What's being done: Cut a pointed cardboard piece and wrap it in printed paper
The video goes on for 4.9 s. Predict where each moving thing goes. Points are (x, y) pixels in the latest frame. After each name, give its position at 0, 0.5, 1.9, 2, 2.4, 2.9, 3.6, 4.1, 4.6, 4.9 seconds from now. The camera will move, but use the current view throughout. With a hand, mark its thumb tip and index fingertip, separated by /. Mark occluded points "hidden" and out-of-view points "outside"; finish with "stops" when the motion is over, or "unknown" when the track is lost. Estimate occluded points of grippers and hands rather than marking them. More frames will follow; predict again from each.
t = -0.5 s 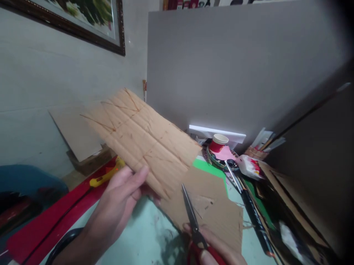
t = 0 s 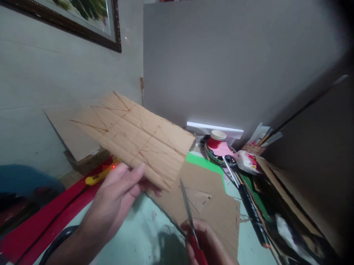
rectangular cardboard piece with zigzag markings: (136, 138) (157, 150) (161, 152) (160, 153) (158, 151) (161, 149) (156, 153) (159, 157) (163, 158) (163, 156)
left hand: (149, 163)/(151, 171) (169, 179)/(169, 179) (169, 184)/(171, 188) (169, 185)/(170, 190) (167, 181)/(168, 190) (173, 184)/(169, 195) (159, 174)/(159, 178) (162, 178)/(160, 189) (165, 182)/(165, 187) (163, 183)/(163, 186)

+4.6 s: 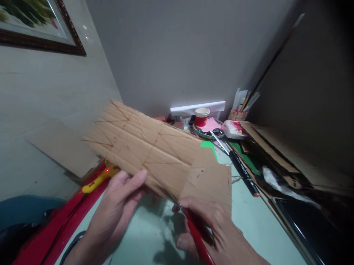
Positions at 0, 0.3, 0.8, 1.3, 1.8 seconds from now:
red-handled scissors: (182, 208) (181, 210) (179, 209) (181, 214) (175, 202)
left hand: (148, 168)/(150, 172) (147, 170)/(148, 172) (158, 181)/(157, 177) (161, 187)/(158, 191) (156, 180)/(155, 177)
right hand: (169, 239)/(174, 216) (175, 229)/(183, 235) (169, 240)/(180, 230) (170, 234)/(186, 241) (177, 226)/(184, 206)

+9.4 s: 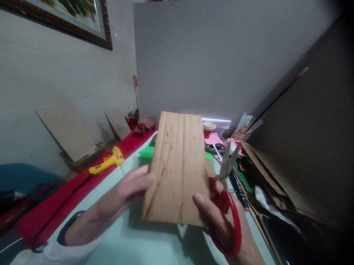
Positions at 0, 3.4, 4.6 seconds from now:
rectangular cardboard piece with zigzag markings: (178, 166) (166, 143) (157, 140)
red-handled scissors: (222, 185) hidden (168, 199)
left hand: (160, 179)/(167, 178) (157, 182)/(160, 170) (153, 174)/(156, 167)

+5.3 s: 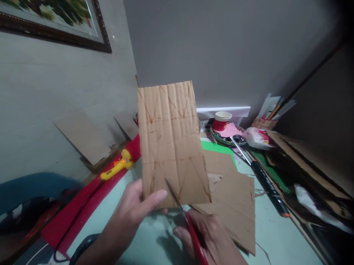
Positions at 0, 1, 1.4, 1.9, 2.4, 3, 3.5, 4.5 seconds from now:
rectangular cardboard piece with zigzag markings: (171, 144) (176, 147) (169, 150) (168, 156) (173, 155) (168, 156) (167, 158) (159, 158)
red-handled scissors: (184, 213) (184, 215) (181, 213) (183, 216) (182, 216) (180, 216) (179, 219) (175, 214)
left hand: (168, 190)/(170, 180) (170, 193)/(172, 189) (164, 183)/(168, 173) (163, 188)/(165, 176) (164, 192)/(168, 178) (157, 182)/(162, 173) (155, 189)/(160, 180) (151, 182)/(157, 172)
right hand: (174, 228)/(188, 241) (171, 224)/(191, 240) (171, 230)/(188, 242) (177, 238)/(186, 244) (174, 235)/(191, 249) (172, 227)/(193, 246) (170, 242)/(178, 248) (175, 232)/(180, 234)

